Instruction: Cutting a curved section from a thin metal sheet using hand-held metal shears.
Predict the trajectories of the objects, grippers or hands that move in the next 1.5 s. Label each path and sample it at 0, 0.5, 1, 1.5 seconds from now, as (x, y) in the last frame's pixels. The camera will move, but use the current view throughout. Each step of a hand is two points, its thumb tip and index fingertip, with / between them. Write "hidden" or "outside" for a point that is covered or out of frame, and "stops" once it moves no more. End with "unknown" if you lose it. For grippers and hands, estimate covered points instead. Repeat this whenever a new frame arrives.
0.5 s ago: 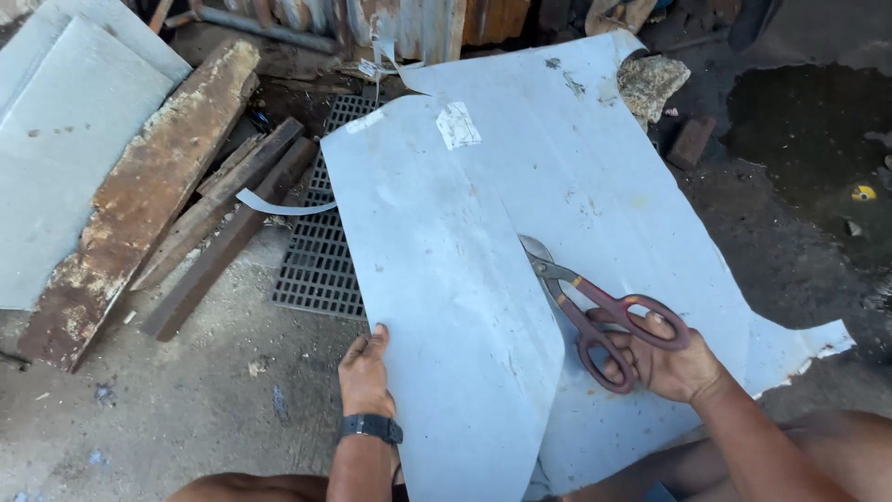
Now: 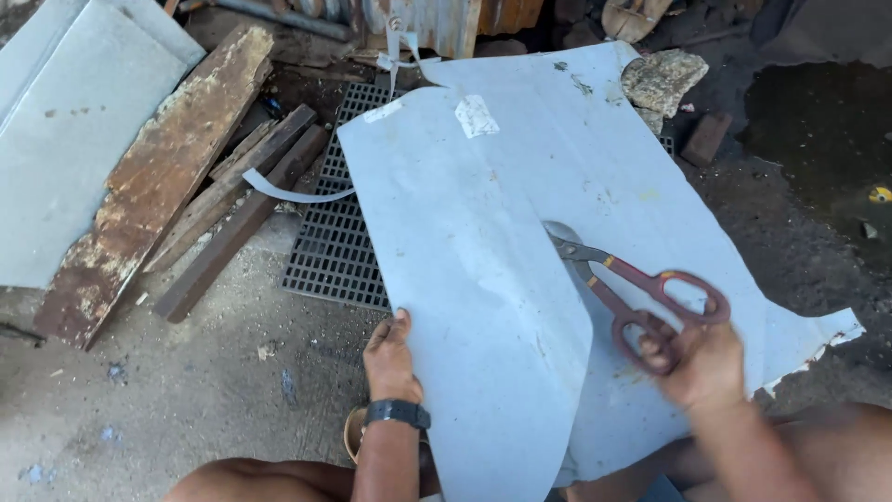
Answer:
red-handled metal shears: (630, 290) (660, 344) (717, 414) hidden
large partly cut metal sheet: (541, 258) (536, 262) (522, 260) (530, 257)
left hand: (398, 316)/(404, 324) (402, 316)/(409, 333) (418, 338)/(429, 348) (446, 356)/(464, 365)
right hand: (698, 311)/(677, 298) (724, 369)/(729, 364) (706, 417)/(700, 410) (624, 441)/(632, 447)

